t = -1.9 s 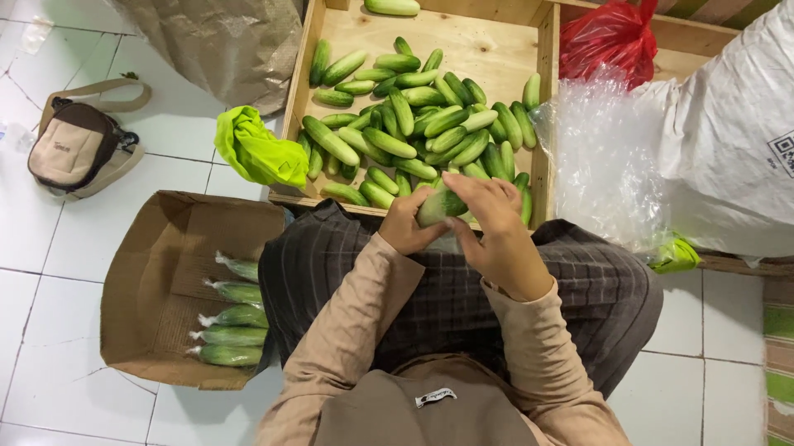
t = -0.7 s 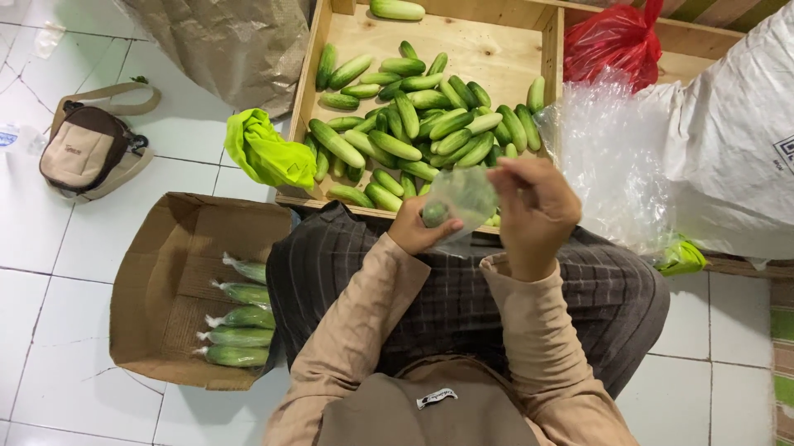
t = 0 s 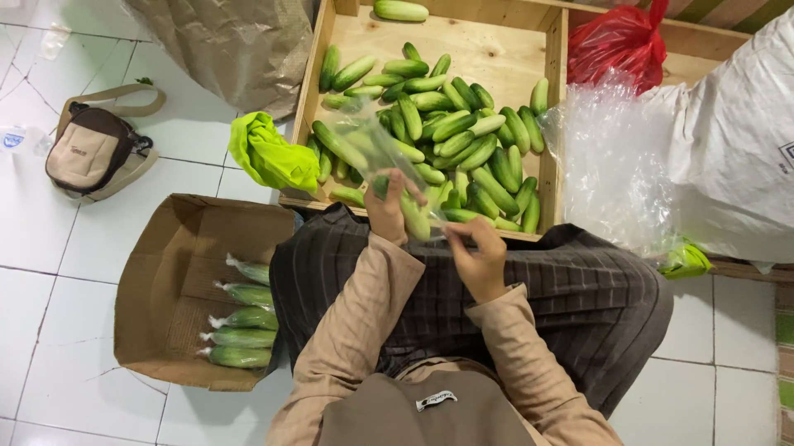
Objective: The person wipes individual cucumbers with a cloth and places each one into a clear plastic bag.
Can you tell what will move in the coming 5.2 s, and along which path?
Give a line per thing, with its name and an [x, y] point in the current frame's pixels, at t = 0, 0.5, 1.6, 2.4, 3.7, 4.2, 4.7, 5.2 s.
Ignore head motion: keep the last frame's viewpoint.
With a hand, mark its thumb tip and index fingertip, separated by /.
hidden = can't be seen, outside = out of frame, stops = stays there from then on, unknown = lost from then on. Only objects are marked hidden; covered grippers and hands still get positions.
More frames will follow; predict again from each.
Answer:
green cucumber: [404, 209] [406, 213] [442, 241] hidden hidden hidden [459, 248] [480, 215]
clear plastic bag: [388, 173] [390, 179] [469, 201] [466, 196] [480, 222] [467, 214] [457, 244] [480, 219]
left hand: [394, 167]/[406, 179] [380, 168]/[413, 187] [457, 219]/[473, 219] [453, 204]/[460, 209] [473, 223]/[465, 225] [463, 214]/[464, 212] [459, 200]/[455, 201] [446, 195]/[444, 199]
right hand: [444, 225]/[447, 225] [419, 247]/[414, 250] [454, 197]/[462, 167] [459, 214]/[448, 206] [492, 224]/[474, 223] [468, 206]/[462, 207] [463, 205]/[456, 208] [452, 216]/[456, 211]

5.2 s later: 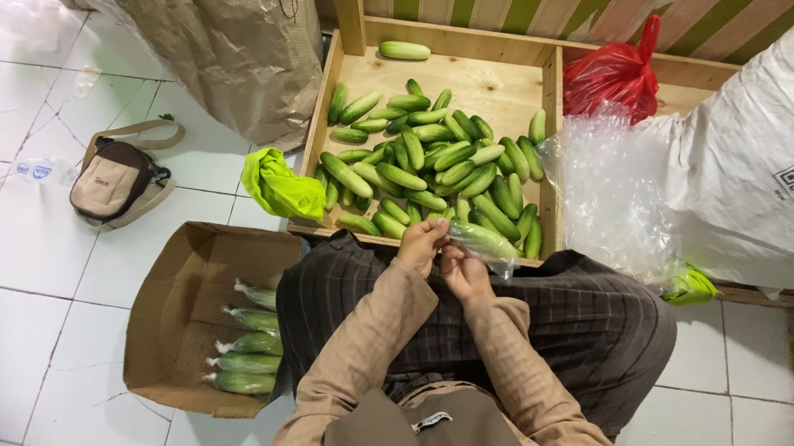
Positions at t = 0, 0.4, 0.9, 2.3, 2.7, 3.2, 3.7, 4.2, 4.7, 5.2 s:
clear plastic bag: [481, 244] [480, 256] [459, 231] [476, 247] [475, 254] [471, 252] [468, 247] [474, 257] [478, 259] [485, 255]
left hand: [447, 221]/[446, 225] [456, 225]/[451, 224] [465, 232]/[458, 226] [479, 249]/[474, 241] [478, 258]/[474, 252] [473, 259]/[474, 249] [471, 242]/[473, 237] [476, 258]/[480, 252] [479, 258]/[485, 254] [484, 257]/[495, 246]
right hand: [454, 242]/[458, 237] [448, 245]/[448, 247] [453, 247]/[457, 240] [490, 242]/[487, 249] [487, 245]/[485, 253] [477, 251]/[473, 240] [472, 246]/[475, 245] [482, 248]/[479, 246] [483, 248]/[481, 254] [499, 241]/[495, 252]

